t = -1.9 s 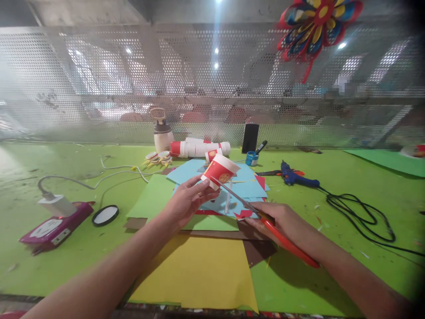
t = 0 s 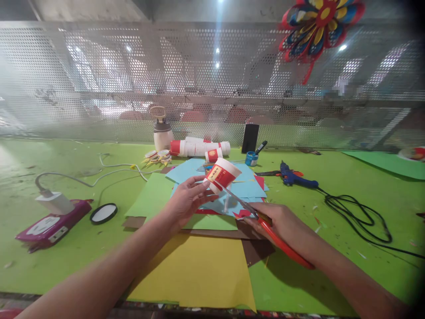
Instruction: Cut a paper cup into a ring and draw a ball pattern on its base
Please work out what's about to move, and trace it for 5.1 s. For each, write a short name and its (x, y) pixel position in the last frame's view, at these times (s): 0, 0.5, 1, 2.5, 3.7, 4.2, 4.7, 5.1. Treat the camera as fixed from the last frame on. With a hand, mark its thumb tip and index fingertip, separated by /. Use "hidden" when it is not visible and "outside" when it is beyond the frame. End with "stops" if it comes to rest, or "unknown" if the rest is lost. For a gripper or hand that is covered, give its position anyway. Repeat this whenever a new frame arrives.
right hand: (247, 217)/(245, 219) (248, 217)/(244, 218) (248, 217)/(247, 221) (249, 216)/(246, 220) (259, 221)/(248, 222) (260, 221)/(245, 216) unknown

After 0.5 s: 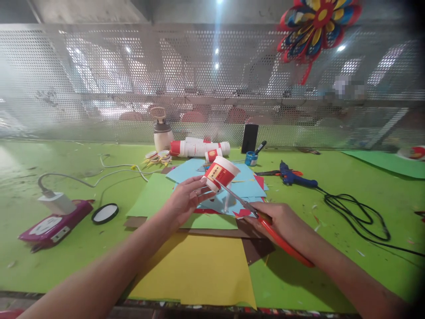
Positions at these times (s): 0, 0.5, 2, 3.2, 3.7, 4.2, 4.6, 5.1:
left hand: (209, 180)/(209, 179) (212, 181)/(212, 180) (214, 182)/(209, 176) (209, 179)/(210, 177) (214, 184)/(210, 176) (217, 187)/(214, 178) (217, 187)/(212, 177) (222, 191)/(213, 180)
right hand: (248, 216)/(244, 217) (248, 216)/(247, 220) (249, 215)/(246, 219) (259, 220)/(248, 221) (260, 220)/(244, 215) unknown

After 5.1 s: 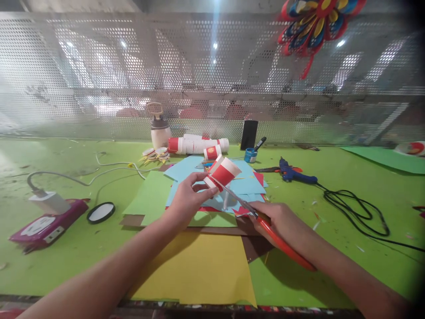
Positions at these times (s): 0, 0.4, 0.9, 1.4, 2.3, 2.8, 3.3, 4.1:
red and white paper cup (base part): (216, 179) (199, 178) (186, 172) (193, 179) (197, 181) stops
red and white paper cup wall piece: hidden (205, 181) (205, 181) (205, 181) (236, 133) (224, 144) stops
large red-handled scissors: (256, 214) (257, 208) (263, 196) (262, 199) stops
left hand: (221, 188)/(212, 177) (207, 177)/(202, 171) (186, 163)/(190, 166) (194, 171)/(197, 172) (200, 174)/(199, 178) (202, 176)/(200, 179) (204, 176)/(201, 179) (201, 174)/(202, 176)
right hand: (255, 219)/(245, 218) (250, 211)/(247, 208) (263, 197)/(264, 192) (233, 177)/(232, 171) (238, 133)/(242, 133) (228, 142)/(231, 143) (224, 142)/(228, 142) (230, 161)/(231, 159)

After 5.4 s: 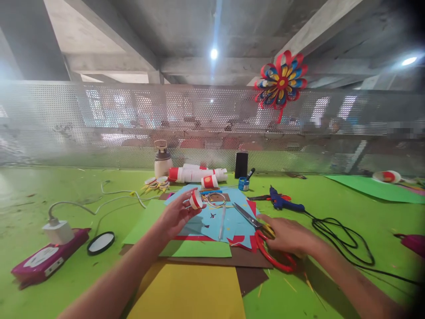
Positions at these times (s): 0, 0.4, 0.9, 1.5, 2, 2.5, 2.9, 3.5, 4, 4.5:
red and white paper cup (base part): (196, 199) (200, 198) (209, 199) (205, 196) (207, 198) (210, 201) stops
large red-handled scissors: (259, 228) (260, 226) (256, 213) (249, 226) (237, 230) (238, 231) (242, 224) (243, 232) (242, 230) (246, 230)
left hand: (193, 194)/(197, 190) (198, 195)/(203, 189) (214, 208)/(205, 191) (211, 204)/(201, 190) (213, 211)/(201, 189) (216, 215)/(206, 191) (216, 213)/(208, 191) (212, 211)/(207, 191) (214, 206)/(208, 191) (212, 207)/(206, 191)
right hand: (273, 241)/(257, 217) (273, 236)/(263, 223) (257, 233)/(249, 212) (243, 230)/(241, 227) (232, 236)/(227, 232) (233, 237)/(230, 236) (242, 229)/(236, 227) (238, 241)/(234, 232) (238, 238)/(235, 232) (238, 236)/(236, 225)

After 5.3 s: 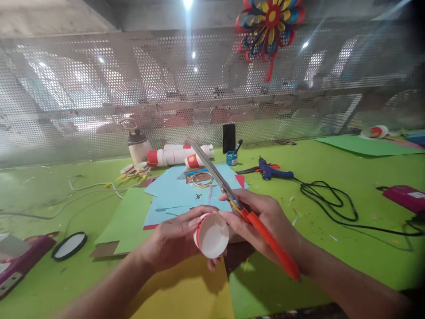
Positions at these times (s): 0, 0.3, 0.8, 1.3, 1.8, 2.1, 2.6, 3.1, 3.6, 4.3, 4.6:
red and white paper cup (base part): (211, 235) (213, 238) (214, 232) (202, 209) (191, 192) (187, 191) (189, 190) (181, 186) (180, 187) (171, 185) (170, 186)
large red-handled scissors: (236, 204) (234, 204) (233, 205) (237, 197) (233, 208) (230, 212) (230, 211) (227, 217) (227, 216) (228, 221) (229, 221)
left hand: (200, 223)/(222, 220) (204, 225)/(225, 221) (209, 235)/(221, 213) (202, 220)/(206, 195) (196, 204)/(191, 181) (194, 201)/(184, 183) (196, 201)/(186, 177) (188, 194)/(186, 175) (188, 195)/(183, 177) (173, 193)/(177, 170) (174, 194)/(177, 173)
right hand: (224, 216)/(224, 210) (222, 215)/(219, 208) (221, 217)/(220, 201) (229, 209)/(226, 197) (224, 216)/(221, 205) (218, 222)/(218, 211) (217, 217)/(219, 214) (215, 226)/(217, 222) (216, 225)/(217, 216) (218, 233)/(217, 220) (217, 232)/(217, 222)

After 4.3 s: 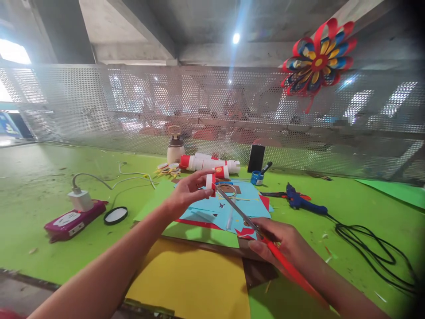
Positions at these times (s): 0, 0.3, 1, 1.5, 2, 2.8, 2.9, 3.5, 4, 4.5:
large red-handled scissors: (257, 231) (258, 232) (262, 237) (263, 240) (263, 240) (263, 239) (263, 240) (263, 237) (261, 224) (264, 218)
left hand: (213, 191)/(217, 173) (215, 192)/(217, 176) (210, 191)/(218, 174) (211, 196)/(221, 180) (211, 195)/(219, 180) (210, 194)/(219, 180) (210, 194)/(219, 181) (213, 192)/(218, 176) (211, 187)/(212, 174) (216, 198)/(219, 182)
right hand: (248, 239)/(244, 229) (246, 238)/(243, 231) (251, 245)/(244, 232) (251, 248)/(246, 236) (251, 249)/(248, 240) (251, 249)/(246, 239) (251, 250)/(245, 237) (249, 246)/(244, 233) (251, 232)/(250, 223) (268, 221)/(264, 213)

